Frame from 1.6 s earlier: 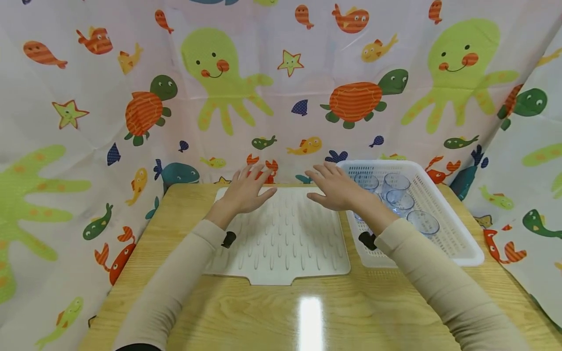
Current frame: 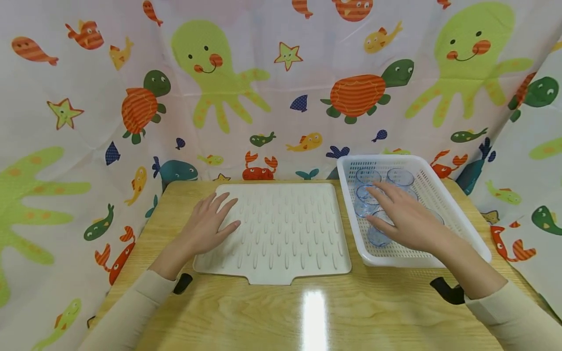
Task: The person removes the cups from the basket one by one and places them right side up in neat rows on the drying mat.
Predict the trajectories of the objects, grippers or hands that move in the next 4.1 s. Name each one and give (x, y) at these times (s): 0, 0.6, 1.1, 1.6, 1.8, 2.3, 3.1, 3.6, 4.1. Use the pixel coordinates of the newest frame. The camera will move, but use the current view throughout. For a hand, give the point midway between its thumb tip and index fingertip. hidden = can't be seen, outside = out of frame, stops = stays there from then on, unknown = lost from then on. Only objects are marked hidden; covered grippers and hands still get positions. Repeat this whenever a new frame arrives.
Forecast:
left hand: (241, 211) (224, 224) (220, 234) (223, 242) stops
right hand: (368, 203) (389, 216) (392, 222) (393, 224) (392, 225) (389, 225) (386, 223) stops

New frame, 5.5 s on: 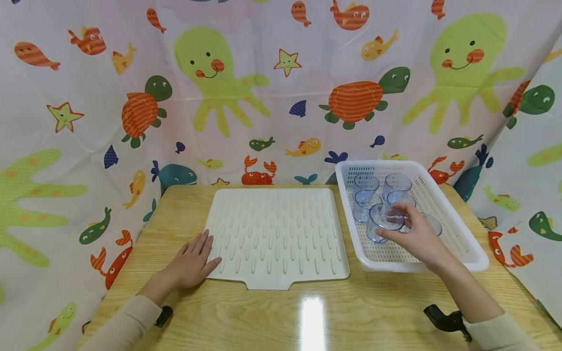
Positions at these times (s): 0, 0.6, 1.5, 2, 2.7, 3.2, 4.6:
clear blue cup: (384, 222) (381, 217) (362, 210) (347, 207) (313, 210) (295, 208) (259, 193)
right hand: (385, 217) (383, 210) (363, 203) (347, 202) (314, 204) (295, 203) (259, 188)

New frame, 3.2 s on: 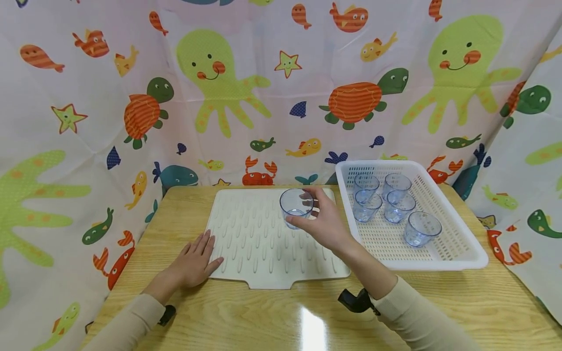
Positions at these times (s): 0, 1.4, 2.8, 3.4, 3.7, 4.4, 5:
clear blue cup: (296, 208) (260, 193) (247, 196) stops
right hand: (296, 203) (260, 188) (247, 190) (254, 193) (260, 197) (269, 207) (271, 216)

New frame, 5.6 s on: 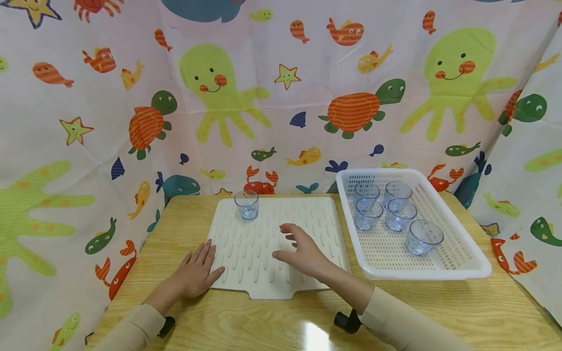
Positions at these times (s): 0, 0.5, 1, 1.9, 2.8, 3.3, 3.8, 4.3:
right hand: (278, 238) (289, 246) (321, 238) (395, 232) (428, 223) (424, 226) stops

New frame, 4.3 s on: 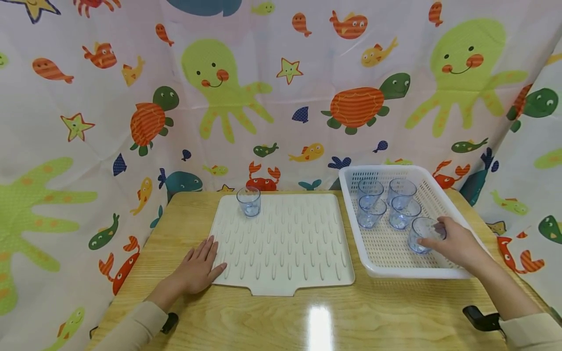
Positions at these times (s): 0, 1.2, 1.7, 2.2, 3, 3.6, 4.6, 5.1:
clear blue cup: (426, 235) (423, 231) (425, 226) (423, 223) (411, 220) (389, 220) (351, 216) (313, 215)
right hand: (426, 228) (425, 227) (429, 221) (426, 216) (413, 214) (392, 213) (353, 210) (316, 210)

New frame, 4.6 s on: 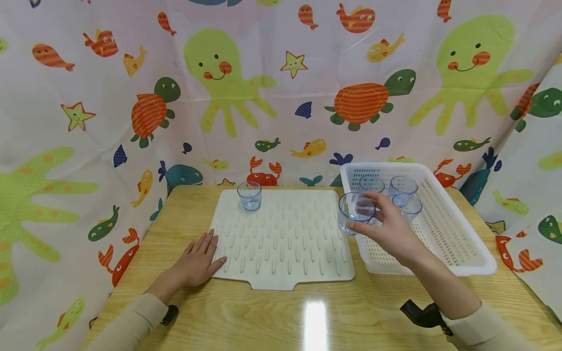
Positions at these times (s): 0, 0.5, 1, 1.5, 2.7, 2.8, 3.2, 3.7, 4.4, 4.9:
clear blue cup: (356, 214) (318, 212) (296, 205) (288, 194) (285, 195) stops
right hand: (355, 207) (318, 206) (298, 199) (290, 188) (287, 189) (288, 189) (286, 190) (286, 191) (287, 192) (294, 198)

